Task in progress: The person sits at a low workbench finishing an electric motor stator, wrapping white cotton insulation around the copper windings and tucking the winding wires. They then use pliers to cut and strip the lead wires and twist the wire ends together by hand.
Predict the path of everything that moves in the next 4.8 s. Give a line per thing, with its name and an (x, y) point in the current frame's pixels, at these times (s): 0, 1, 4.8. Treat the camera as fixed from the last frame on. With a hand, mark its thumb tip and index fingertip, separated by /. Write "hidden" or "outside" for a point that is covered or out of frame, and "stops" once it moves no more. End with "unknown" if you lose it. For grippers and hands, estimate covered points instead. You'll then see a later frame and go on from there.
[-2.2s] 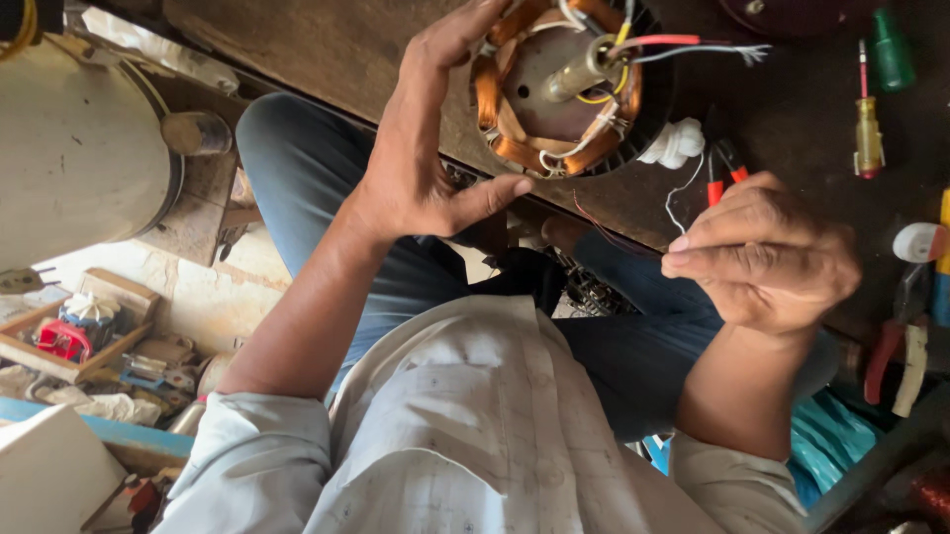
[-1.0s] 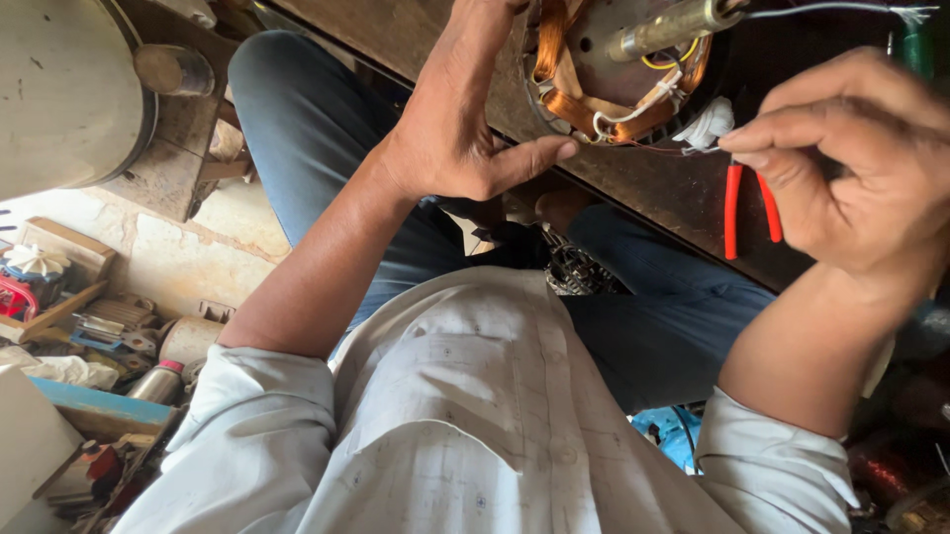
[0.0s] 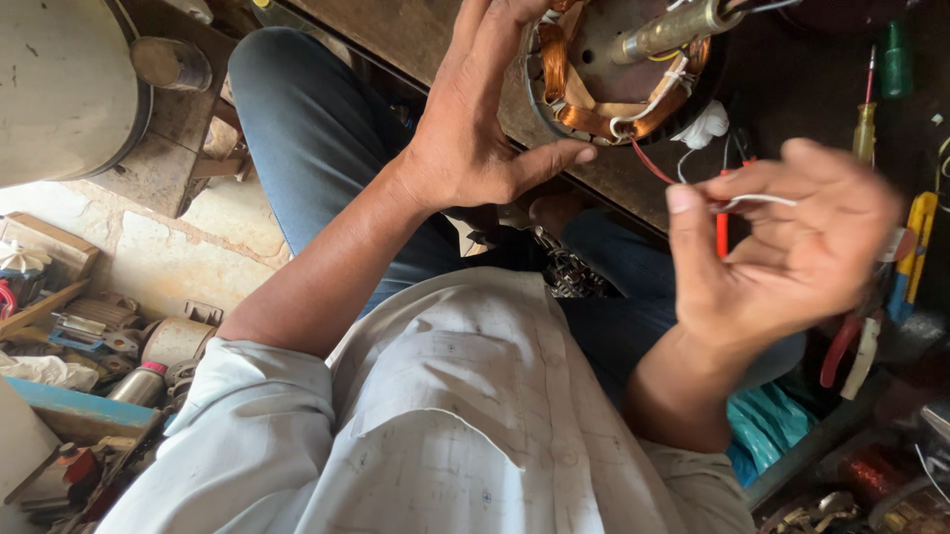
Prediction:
motor stator with copper windings: (620, 56) (607, 63) (583, 64)
short white insulation sleeve: (760, 199) (634, 197) (616, 153)
left hand: (581, 153)/(546, 10) (557, 99)/(555, 54) (514, 35)/(496, 9)
right hand: (695, 187)/(802, 156) (608, 158)/(662, 152) (871, 167)/(889, 150)

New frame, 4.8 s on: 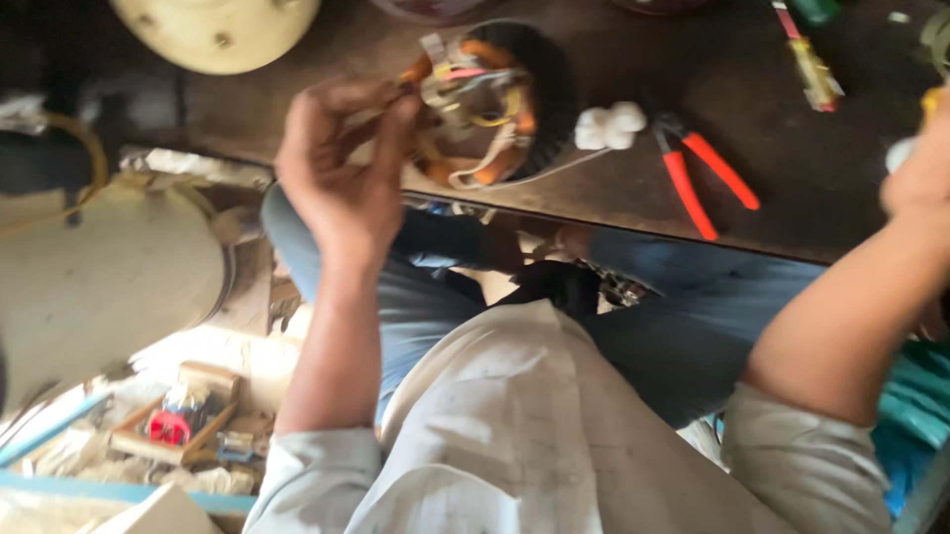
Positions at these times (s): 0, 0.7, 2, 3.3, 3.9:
motor stator with copper windings: (478, 107) (478, 87) (485, 100) (488, 111) (490, 111)
short white insulation sleeve: (546, 171) hidden (503, 148) hidden hidden
left hand: (406, 109)/(375, 97) (457, 161)/(460, 151) (463, 175)/(459, 141) (481, 145)/(471, 128) (484, 149)/(477, 143)
right hand: (869, 74)/(882, 48) (496, 146)/(492, 129) (608, 67)/(665, 21) (534, 128)/(518, 122) (511, 131)/(522, 115)

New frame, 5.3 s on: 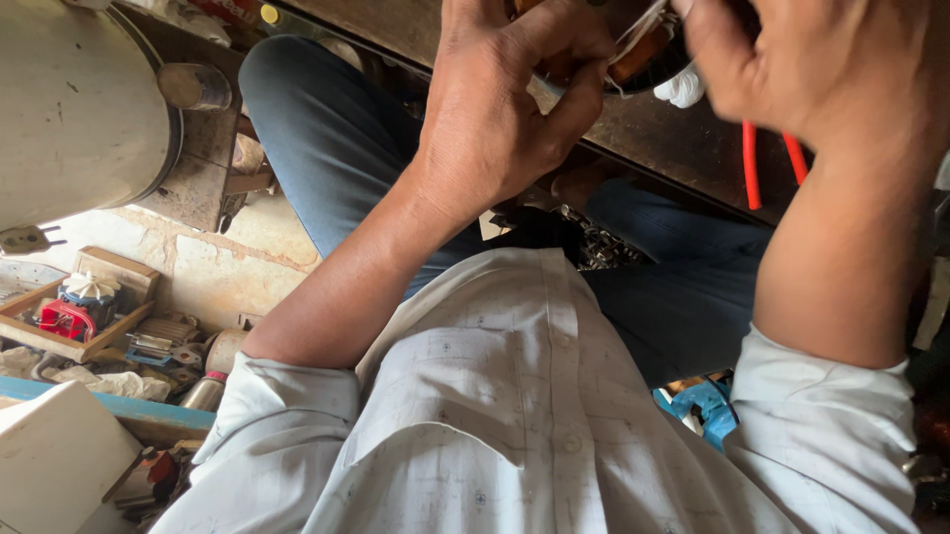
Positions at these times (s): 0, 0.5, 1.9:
motor stator with copper windings: (623, 37) (574, 39) (600, 51)
short white insulation sleeve: (635, 33) (605, 29) (622, 82)
left hand: (588, 71)/(599, 42) (585, 65)/(575, 55) (591, 70)/(595, 47)
right hand: (727, 17)/(742, 9) (663, 55)/(675, 54) (645, 100)/(658, 93)

